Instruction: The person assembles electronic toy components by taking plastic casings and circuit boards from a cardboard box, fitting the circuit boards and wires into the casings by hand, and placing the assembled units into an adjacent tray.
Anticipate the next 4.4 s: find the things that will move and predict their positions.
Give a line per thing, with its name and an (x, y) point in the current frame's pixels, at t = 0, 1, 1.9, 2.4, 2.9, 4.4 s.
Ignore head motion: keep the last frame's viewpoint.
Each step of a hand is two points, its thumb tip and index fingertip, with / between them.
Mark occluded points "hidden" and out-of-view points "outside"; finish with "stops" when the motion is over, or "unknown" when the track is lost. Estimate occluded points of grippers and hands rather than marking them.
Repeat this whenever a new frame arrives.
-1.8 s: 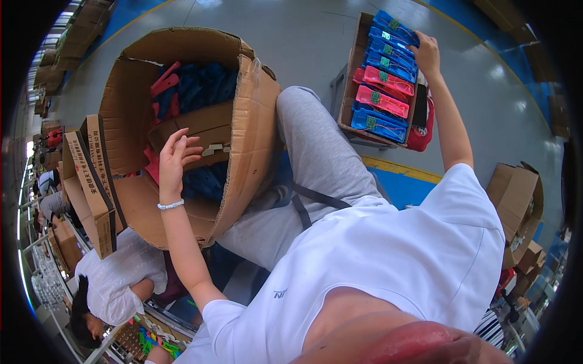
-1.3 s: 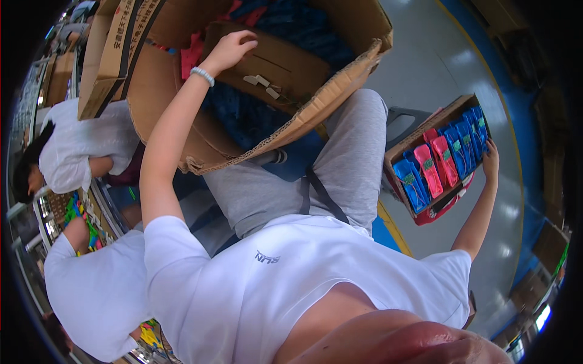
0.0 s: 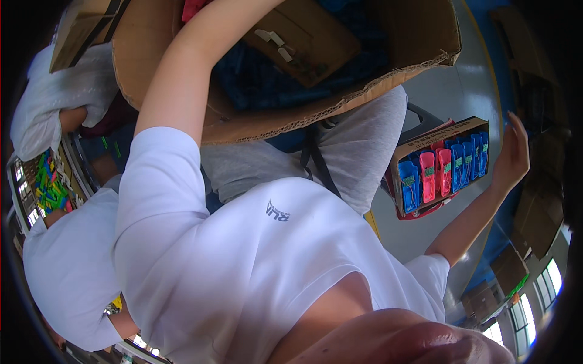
blue plastic casing: hidden hidden (205, 8) outside outside outside
green circuit board with wires and battery: hidden (314, 42) outside outside outside outside
right hand: (507, 124)/(510, 113) (325, 42)/(326, 43) outside outside outside outside

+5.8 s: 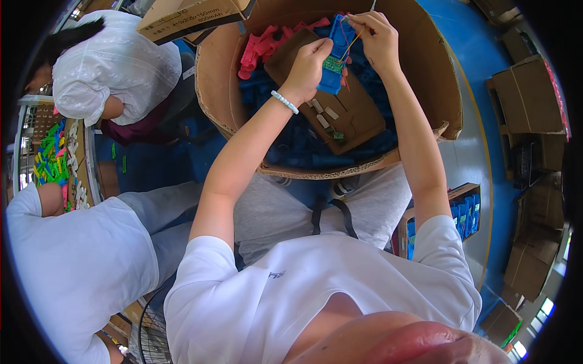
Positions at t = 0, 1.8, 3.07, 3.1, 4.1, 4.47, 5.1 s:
blue plastic casing: (336, 55) (476, 223) (446, 234) (442, 238) (445, 234) (443, 234) (441, 227)
green circuit board with wires and battery: (333, 65) (470, 220) (447, 232) (442, 236) (445, 231) (444, 231) (442, 227)
left hand: (330, 38)/(345, 47) (337, 96)/(345, 76) (331, 114)/(338, 106) (331, 113)/(338, 105) (330, 114)/(337, 106) (329, 118)/(335, 110) (327, 119)/(335, 111)
right hand: (355, 21)/(350, 13) (476, 219)/(482, 221) (453, 242)/(456, 244) (445, 246)/(450, 247) (437, 245)/(441, 240) (433, 246)/(440, 240) (437, 243)/(442, 239)

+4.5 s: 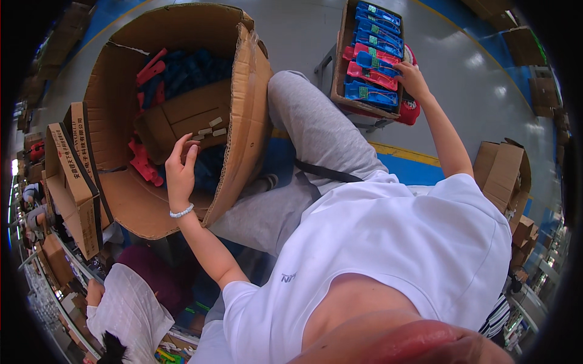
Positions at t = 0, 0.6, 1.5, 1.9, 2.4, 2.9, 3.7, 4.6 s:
blue plastic casing: hidden hidden hidden hidden hidden hidden (190, 157) (146, 153)
green circuit board with wires and battery: hidden hidden (233, 120) (177, 104) (172, 125) (167, 88) (183, 90) (163, 151)
left hand: (194, 146)/(192, 136) (201, 143)/(199, 132) (234, 121)/(233, 111) (182, 100)/(179, 96) (142, 131)/(149, 121) (162, 149)/(168, 149) (184, 164)/(188, 165) (128, 160)/(111, 148)
right hand: (397, 77)/(394, 66) (396, 71)/(396, 64) (398, 65)/(397, 56) (276, 35)/(268, 26) (158, 111)/(156, 113) (159, 75)/(158, 77) (181, 88)/(177, 87) (160, 138)/(157, 137)

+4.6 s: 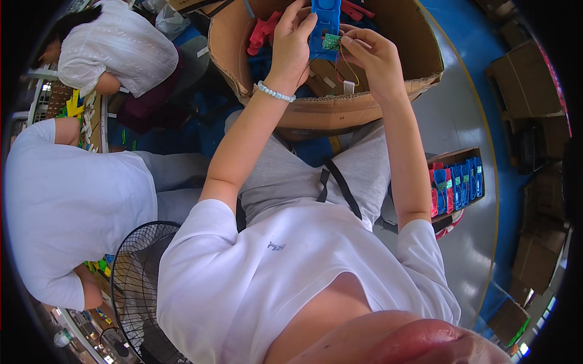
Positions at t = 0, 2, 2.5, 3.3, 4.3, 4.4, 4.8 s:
blue plastic casing: (325, 27) (319, 42) (325, 69) (358, 74) (432, 184) (430, 187) (436, 184)
green circuit board with wires and battery: (332, 42) (323, 58) (333, 88) (351, 97) (394, 180) (394, 185) (400, 190)
left hand: (318, 12)/outside (311, 36)/(322, 20) (326, 63)/(335, 45) (348, 72)/(355, 62) (405, 167)/(407, 174) (405, 178)/(408, 181) (408, 183)/(412, 181)
right hand: (345, 37)/(341, 34) (373, 21)/(372, 12) (354, 25)/(346, 15) (365, 65)/(362, 51) (411, 188)/(419, 173) (408, 193)/(416, 180) (418, 194)/(431, 181)

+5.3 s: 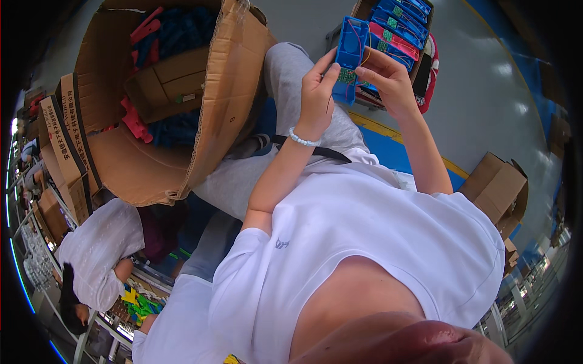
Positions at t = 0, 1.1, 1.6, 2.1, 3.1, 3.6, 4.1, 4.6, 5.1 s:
blue plastic casing: (349, 60) outside (360, 7) (361, 13) stops
blue plastic casing: hidden hidden hidden hidden (198, 107) (128, 159) (139, 175) (114, 155) (114, 164)
green circuit board with wires and battery: hidden hidden hidden hidden hidden (246, 67) (196, 91) (122, 128) (122, 143)
left hand: (337, 65)/(341, 49) (320, 91)/(320, 77) (271, 172)/(276, 148) (182, 111)/(184, 108) (190, 117)/(195, 113) (94, 155)/(98, 139) (110, 170)/(110, 162) (122, 140)/(106, 146) (92, 174)/(91, 160)
right hand: (361, 68)/(359, 43) outside (374, 7)/outside (397, 7)/(401, 1) (194, 46)/(192, 45) (253, 59)/(252, 70) (194, 87)/(194, 91) (120, 114)/(116, 116) (112, 134)/(110, 131)

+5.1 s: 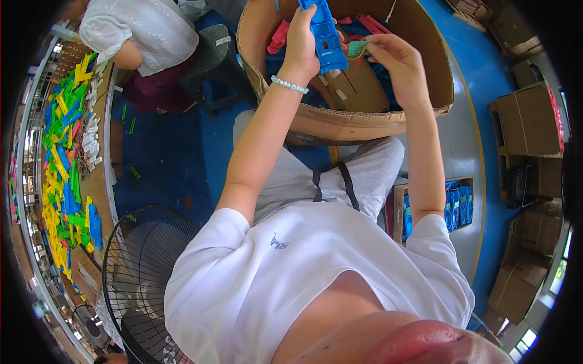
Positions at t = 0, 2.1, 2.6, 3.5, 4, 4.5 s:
blue plastic casing: (323, 35) (350, 42) (358, 69) (359, 82) (370, 82) (369, 77)
green circuit board with wires and battery: (356, 49) (351, 57) (353, 87) (354, 101) (360, 100) (360, 97)
left hand: (318, 10)/(326, 9) (348, 34)/(340, 9) (357, 59)/(358, 32) (359, 74)/(360, 44) (365, 65)/(379, 49) (365, 71)/(362, 68)
right hand: (371, 44)/(367, 39) (394, 53)/(395, 42) (388, 38)/(384, 22) (386, 54)/(388, 42) (387, 49)/(389, 33) (388, 74)/(378, 61)

